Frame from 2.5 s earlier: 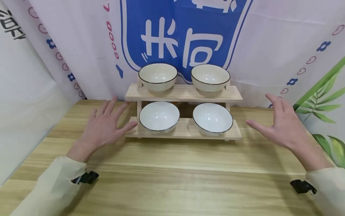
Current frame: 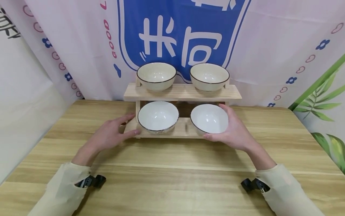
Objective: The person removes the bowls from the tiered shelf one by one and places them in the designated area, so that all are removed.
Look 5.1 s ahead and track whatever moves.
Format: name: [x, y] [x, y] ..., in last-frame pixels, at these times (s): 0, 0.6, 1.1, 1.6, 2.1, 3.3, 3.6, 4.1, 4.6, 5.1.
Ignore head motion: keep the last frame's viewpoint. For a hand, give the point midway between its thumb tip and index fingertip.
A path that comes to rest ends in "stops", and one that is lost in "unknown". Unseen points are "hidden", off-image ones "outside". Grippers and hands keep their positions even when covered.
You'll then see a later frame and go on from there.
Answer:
white bowl with dark rim: [210, 119] [208, 125] [205, 131] [196, 141] [185, 151] [165, 158] [160, 160] [152, 161] [147, 162] [144, 162]
right hand: [207, 118] [205, 122] [202, 129] [194, 139] [184, 148] [165, 154] [160, 155] [153, 157] [148, 158] [146, 159]

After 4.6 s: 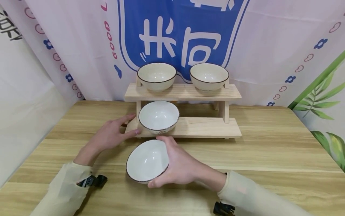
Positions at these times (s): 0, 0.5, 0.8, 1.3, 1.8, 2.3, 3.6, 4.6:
right hand: [149, 157] [147, 158] [148, 159] [149, 158] [161, 153] [170, 137] [162, 117] [156, 115]

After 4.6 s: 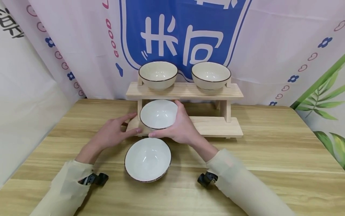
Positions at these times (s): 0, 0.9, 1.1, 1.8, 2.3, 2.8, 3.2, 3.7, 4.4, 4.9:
white bowl with dark rim: [160, 115] [159, 115] [159, 115] [161, 117] [168, 117] [177, 121] [182, 126] [189, 134] [194, 145] [195, 153]
right hand: [157, 114] [158, 113] [157, 113] [160, 114] [167, 115] [176, 120] [181, 125] [188, 133] [192, 144] [194, 149]

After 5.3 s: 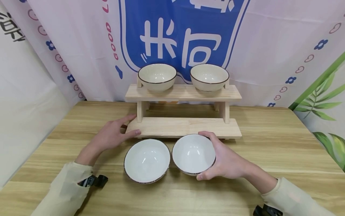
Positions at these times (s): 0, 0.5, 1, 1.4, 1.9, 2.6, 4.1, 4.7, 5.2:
right hand: [193, 152] [191, 155] [194, 153] [203, 135] [219, 96] [217, 80] [206, 75] stops

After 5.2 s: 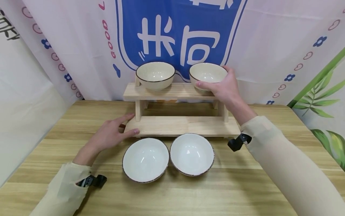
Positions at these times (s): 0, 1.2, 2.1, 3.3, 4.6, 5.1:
cream bowl with brown rim: [208, 76] [216, 82] [223, 88] [230, 110] [237, 141] [237, 150]
right hand: [205, 74] [213, 80] [220, 85] [229, 108] [235, 142] [236, 148]

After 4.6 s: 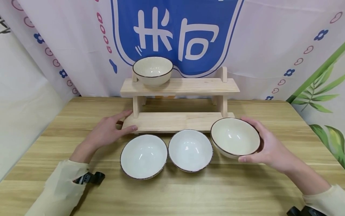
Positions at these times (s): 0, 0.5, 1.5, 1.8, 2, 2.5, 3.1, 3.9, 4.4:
cream bowl with brown rim: [236, 138] [236, 146] [235, 149] stops
right hand: [234, 138] [235, 145] [234, 144] [230, 126] [222, 116] [196, 98] [175, 80] [158, 68] [151, 66]

